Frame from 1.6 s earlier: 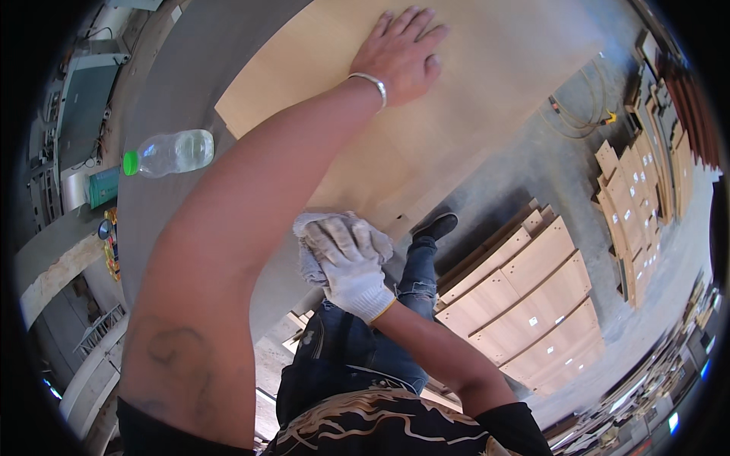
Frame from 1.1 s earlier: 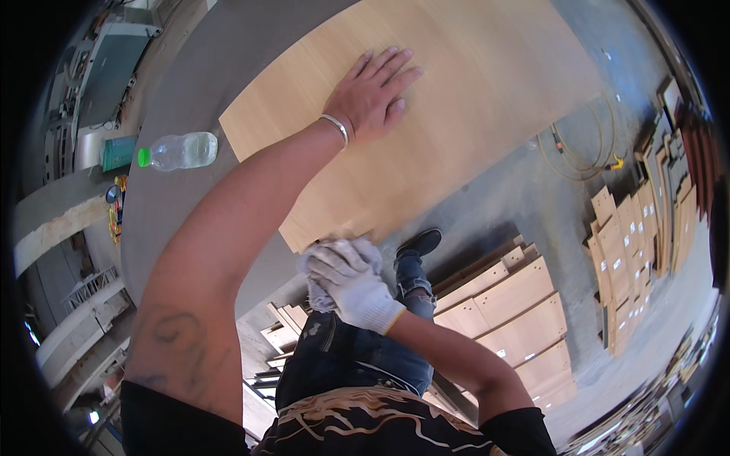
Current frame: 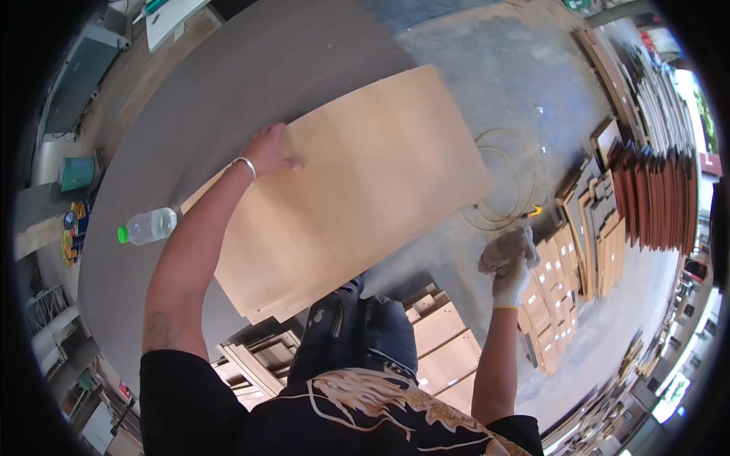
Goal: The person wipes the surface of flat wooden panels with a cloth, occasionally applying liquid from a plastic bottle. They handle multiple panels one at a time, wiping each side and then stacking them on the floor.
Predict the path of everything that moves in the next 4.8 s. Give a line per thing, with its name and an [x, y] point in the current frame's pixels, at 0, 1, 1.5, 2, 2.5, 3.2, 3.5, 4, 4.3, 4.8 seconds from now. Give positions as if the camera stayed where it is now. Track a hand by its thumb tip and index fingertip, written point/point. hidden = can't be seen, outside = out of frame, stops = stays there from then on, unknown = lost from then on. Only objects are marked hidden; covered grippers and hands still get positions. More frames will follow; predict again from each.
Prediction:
light wooden panel: [342, 188] [408, 333] [454, 385] [411, 368] [388, 344] [391, 350] [392, 351] [391, 348] [391, 345] [398, 349]
gray cloth rag: [508, 251] [444, 238] [413, 232] [392, 288] [397, 280] [399, 275] [398, 274] [396, 279] [400, 280] [419, 285]
left hand: [295, 166]/[281, 126] [419, 365]/[412, 363] [489, 380]/[487, 386] [425, 348]/[424, 355] [392, 305]/[388, 327] [391, 311]/[391, 333] [396, 309]/[392, 332] [436, 310]/[448, 318] [467, 320]/[478, 312] [461, 325]/[474, 318]
right hand: [514, 250]/[506, 244] [474, 159]/[458, 172] [396, 221]/[395, 228] [370, 295]/[374, 285] [380, 286]/[388, 274] [381, 279]/[389, 269] [383, 279]/[389, 271] [381, 286]/[389, 278] [389, 289]/[395, 277] [407, 294]/[412, 283]

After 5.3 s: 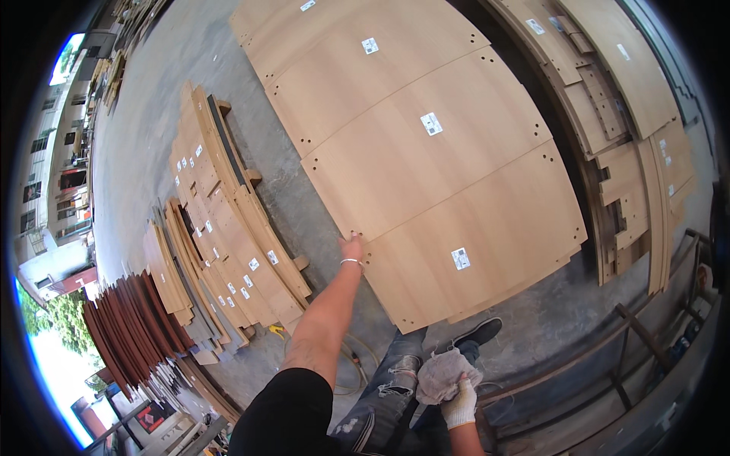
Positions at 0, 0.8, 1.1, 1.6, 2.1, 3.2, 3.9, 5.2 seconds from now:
gray cloth rag: [446, 376] [435, 449] outside outside [286, 455] outside outside outside
left hand: [358, 230]/[343, 237] [444, 334]/[451, 324] [463, 449]/outside [465, 453]/outside outside outside outside outside
right hand: [467, 374]/[456, 366] outside/[444, 443] outside outside outside/[285, 453] outside outside outside

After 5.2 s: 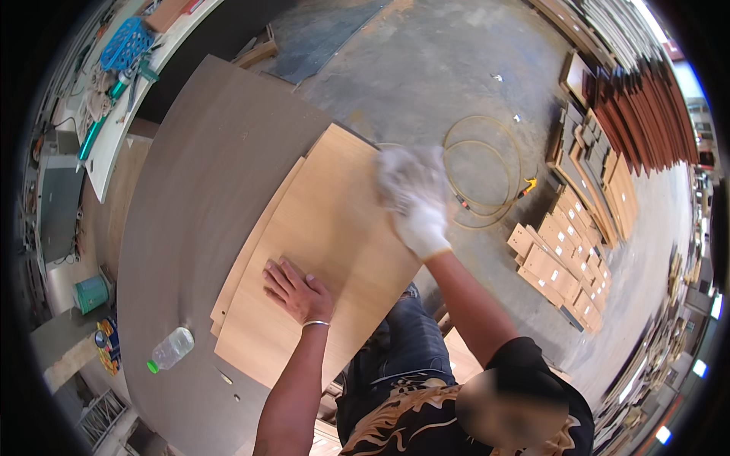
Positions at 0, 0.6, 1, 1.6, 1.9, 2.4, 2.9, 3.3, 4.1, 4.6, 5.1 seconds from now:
gray cloth rag: [411, 180] [441, 218] [424, 236] [414, 251] [433, 233] [418, 251] [450, 215] [342, 356] [375, 321] [333, 370] [341, 367]
left hand: [304, 279]/[276, 262] [303, 273]/[277, 257] [295, 272]/[271, 255] [289, 270]/[267, 254] [297, 263]/[272, 246] [298, 264]/[274, 248] [303, 263]/[278, 247] [301, 260]/[278, 241] [270, 306]/[257, 283] [273, 300]/[260, 279] [274, 296]/[260, 275]
right hand: [397, 200]/[395, 170] [414, 251]/[417, 227] [412, 250]/[418, 226] [397, 268]/[401, 243] [410, 255]/[415, 233] [398, 283]/[398, 261] [424, 248]/[426, 225] [348, 375]/[340, 358] [360, 354]/[352, 338] [345, 378]/[336, 365] [335, 386]/[327, 374]

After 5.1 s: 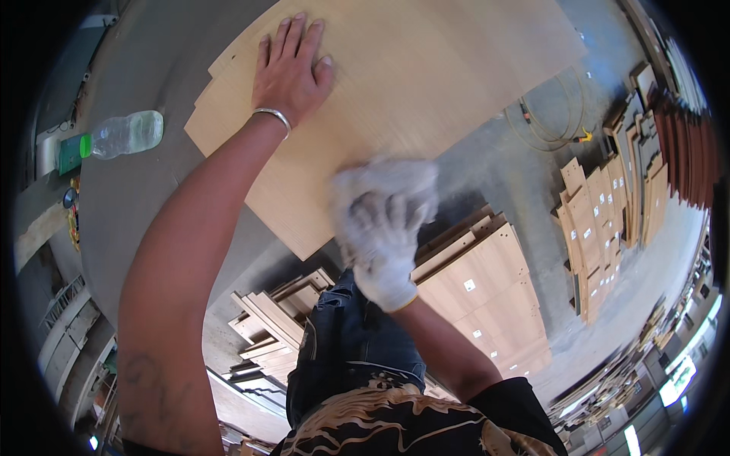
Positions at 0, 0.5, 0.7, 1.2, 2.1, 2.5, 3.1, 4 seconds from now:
gray cloth rag: [382, 199] [437, 141] [486, 121] [457, 131] [378, 194] [504, 98] [522, 88] [425, 154]
right hand: [359, 237]/[357, 206] [409, 180]/[417, 152] [436, 155]/[445, 127] [433, 163]/[441, 135] [359, 238]/[357, 205] [464, 130]/[476, 102] [488, 118]/[505, 98] [381, 211]/[383, 183]

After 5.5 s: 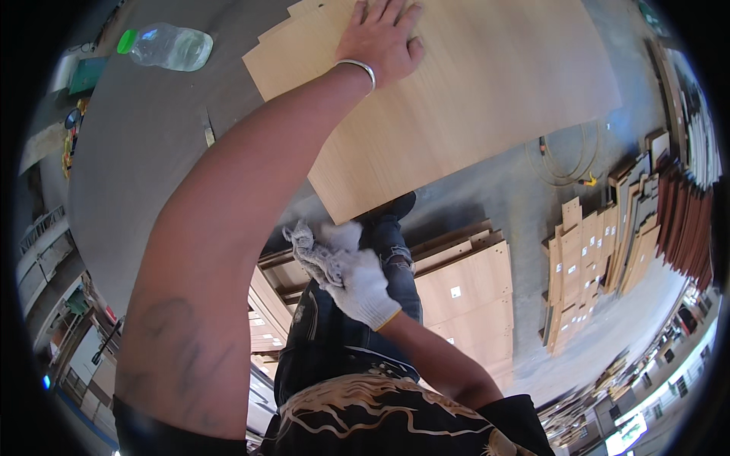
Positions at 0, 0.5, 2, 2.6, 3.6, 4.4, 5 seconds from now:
gray cloth rag: [322, 249] [474, 213] [384, 32] stops
small scraper blade: [209, 131] [209, 131] [472, 175] [386, 190] [367, 204] [386, 201] [392, 194]
left hand: [414, 39]/[413, 1] [407, 117]/[405, 74] [352, 121]/[353, 89] [356, 70]/[362, 28] [364, 67]/[366, 26] [361, 72]/[358, 26] [357, 69]/[364, 26]
right hand: [325, 277]/[327, 262] [521, 206]/[481, 197] [474, 193]/[466, 183] [395, 205]/[402, 202] [369, 219]/[375, 217] [383, 220]/[390, 219] [395, 213]/[398, 209]

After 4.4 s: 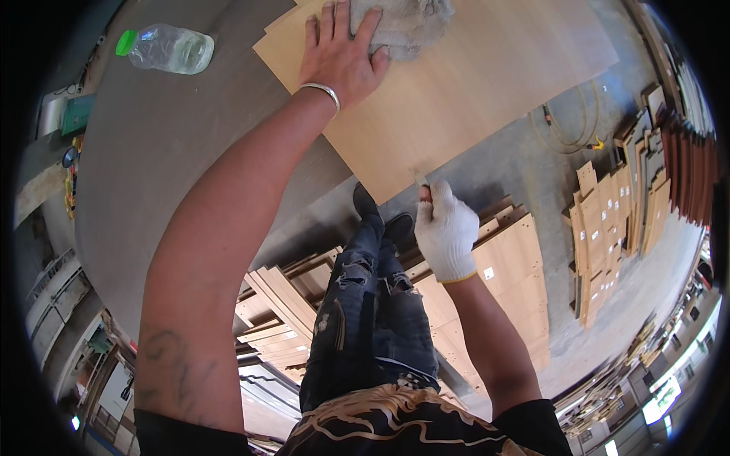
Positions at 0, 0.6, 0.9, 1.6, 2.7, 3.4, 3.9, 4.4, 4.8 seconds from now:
small scraper blade: [421, 182] [425, 174] [499, 153] [478, 140] [380, 197] [402, 199] [410, 192] [405, 217] [392, 231]
left hand: [379, 54]/[370, 9] [374, 51]/[376, 9] [362, 54]/[365, 11] [359, 59]/[363, 14] [375, 52]/[372, 9] [393, 51]/[387, 12] [390, 55]/[380, 10] [387, 51]/[379, 4] [426, 110]/[397, 52]
right hand: [422, 200]/[429, 199] [432, 192]/[435, 188] [501, 162]/[495, 156] [485, 151]/[486, 142] [387, 213]/[395, 209] [408, 209]/[417, 209] [409, 205]/[419, 202] [412, 231]/[413, 227] [387, 244]/[379, 240]

